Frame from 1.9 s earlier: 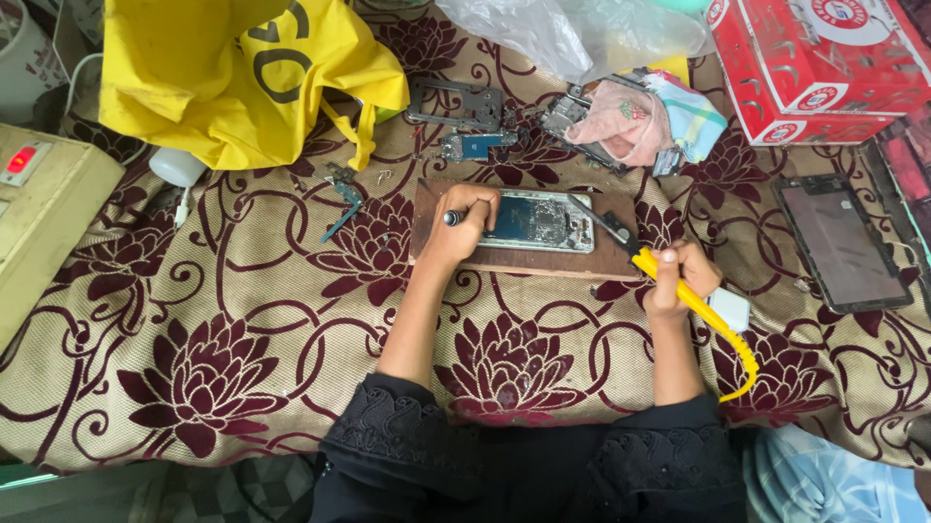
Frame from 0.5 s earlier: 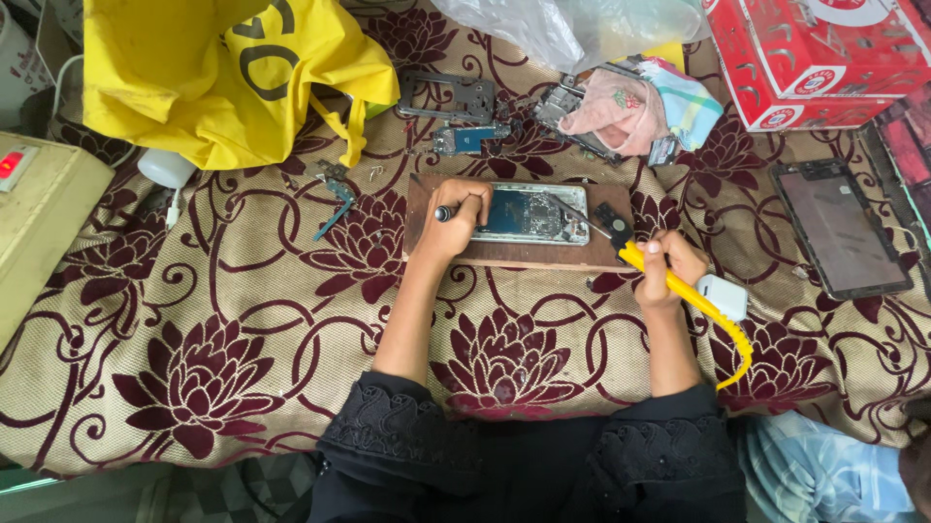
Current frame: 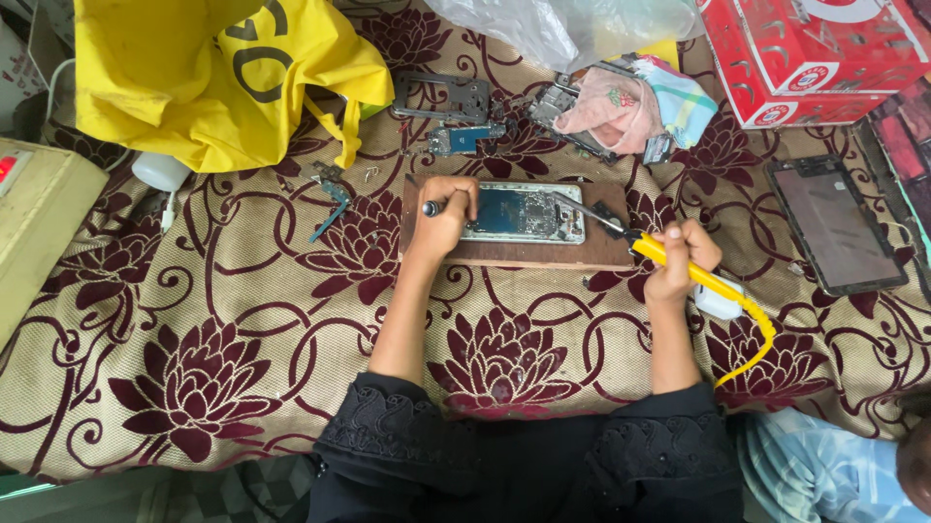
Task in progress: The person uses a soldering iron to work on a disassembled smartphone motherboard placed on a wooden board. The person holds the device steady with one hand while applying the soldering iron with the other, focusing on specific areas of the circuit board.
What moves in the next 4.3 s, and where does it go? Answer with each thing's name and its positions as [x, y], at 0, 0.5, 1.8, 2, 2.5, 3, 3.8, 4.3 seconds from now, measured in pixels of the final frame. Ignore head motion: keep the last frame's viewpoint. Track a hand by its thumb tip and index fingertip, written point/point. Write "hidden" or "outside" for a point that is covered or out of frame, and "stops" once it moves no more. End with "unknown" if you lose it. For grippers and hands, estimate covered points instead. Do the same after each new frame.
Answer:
black-handled screwdriver: [438, 206] [413, 192] [413, 192] [438, 200] [435, 199] [411, 188] [404, 190] [427, 198]
left hand: [461, 197]/[468, 213] [438, 185]/[448, 205] [447, 194]/[451, 211] [464, 208]/[465, 226] [460, 207]/[460, 224] [437, 194]/[441, 212] [434, 189]/[439, 207] [456, 192]/[461, 215]

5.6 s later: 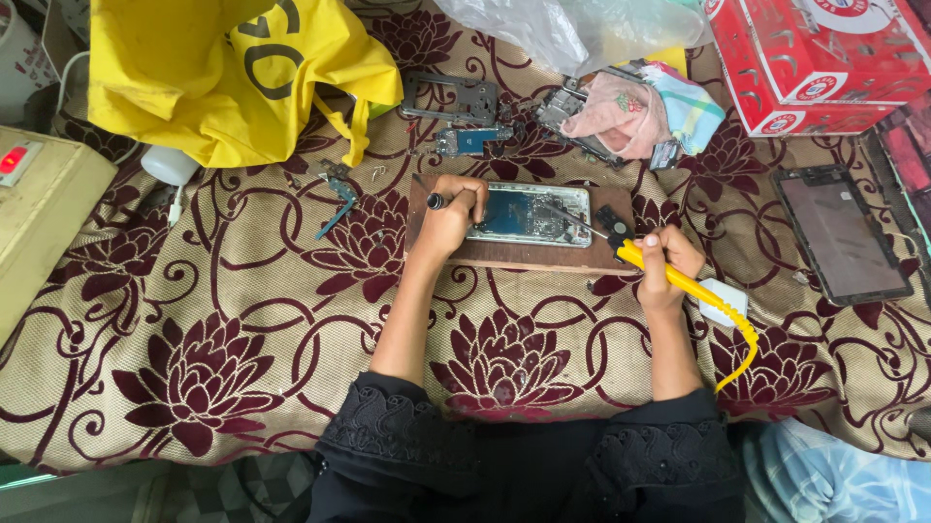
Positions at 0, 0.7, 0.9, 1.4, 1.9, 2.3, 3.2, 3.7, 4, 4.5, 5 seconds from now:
right hand: [653, 237]/[650, 256] [653, 239]/[649, 256] [645, 247]/[646, 262] stops

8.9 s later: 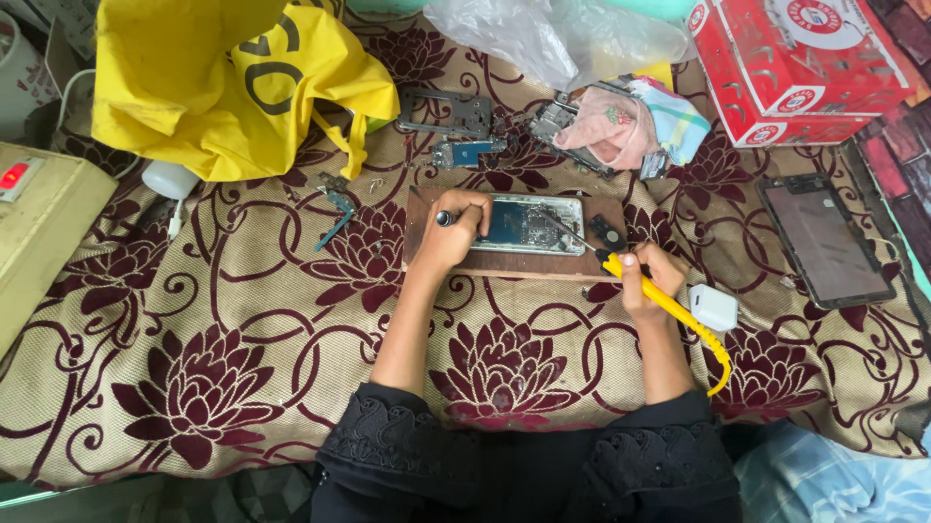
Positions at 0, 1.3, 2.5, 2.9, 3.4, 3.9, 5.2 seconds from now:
yellow soldering iron: [642, 283] [642, 286] [651, 281] [659, 276] [656, 283] [662, 283] [653, 286]
left hand: [475, 213]/[480, 229] [464, 205]/[478, 223] [457, 199]/[477, 208] [471, 207]/[482, 225] stops
right hand: [629, 254]/[636, 270] [630, 253]/[639, 267] [647, 248]/[647, 263] [658, 248]/[646, 256] [651, 255]/[641, 267] [659, 255]/[647, 266] [647, 258]/[639, 270]

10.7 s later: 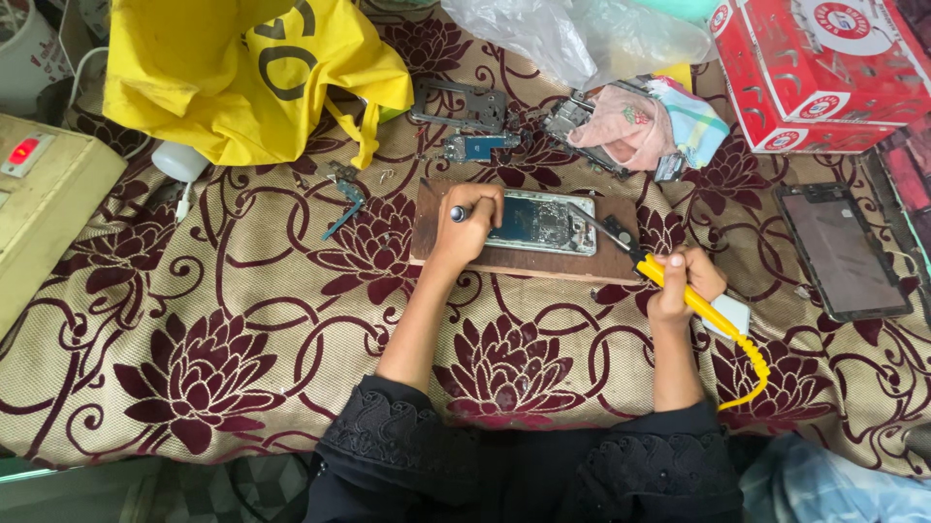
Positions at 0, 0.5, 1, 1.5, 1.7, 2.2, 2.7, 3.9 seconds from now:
black-handled screwdriver: [463, 212] [456, 208] [465, 494] [437, 469] [426, 459] [457, 213] [460, 224] [451, 196]
left hand: [485, 205]/[493, 221] [483, 196]/[492, 216] [517, 367]/[552, 379] [549, 455]/[565, 471] [480, 399]/[500, 406] [429, 203]/[480, 222] [441, 208]/[471, 239] [417, 172]/[460, 213]
right hand: [677, 256]/[666, 265] [674, 256]/[664, 267] [667, 255]/[659, 266] [667, 254]/[659, 266] [667, 251]/[657, 264] [661, 255]/[651, 264] stops

